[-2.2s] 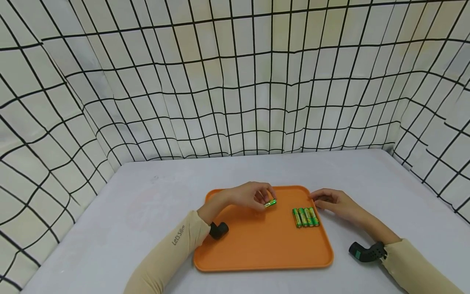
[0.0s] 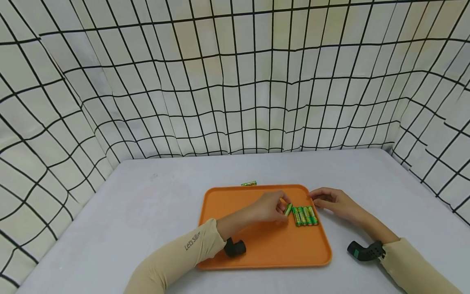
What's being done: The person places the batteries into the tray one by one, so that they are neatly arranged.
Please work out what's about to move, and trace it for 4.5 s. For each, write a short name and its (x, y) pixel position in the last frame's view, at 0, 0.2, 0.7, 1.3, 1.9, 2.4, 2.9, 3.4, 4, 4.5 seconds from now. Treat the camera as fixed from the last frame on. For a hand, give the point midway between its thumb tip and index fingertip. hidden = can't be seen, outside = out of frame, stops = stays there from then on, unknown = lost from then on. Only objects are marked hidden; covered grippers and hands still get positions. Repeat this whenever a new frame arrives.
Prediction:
left hand: (280, 211) (280, 212) (281, 215) (281, 214) (280, 215) (275, 212) (263, 195) (252, 179) (244, 179) (242, 180)

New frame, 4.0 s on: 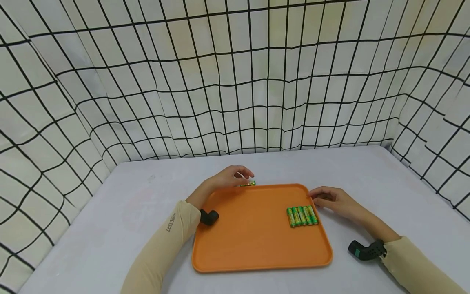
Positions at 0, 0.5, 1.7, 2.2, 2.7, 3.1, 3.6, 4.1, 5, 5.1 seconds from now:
green and yellow battery: (248, 184) (249, 183) (250, 178) (255, 177) (260, 179) (262, 183) (267, 193) (273, 205) (280, 214) (281, 214)
left hand: (242, 179) (240, 180) (241, 178) (246, 177) (250, 180) (253, 183) (256, 193) (263, 205) (271, 214) (272, 213)

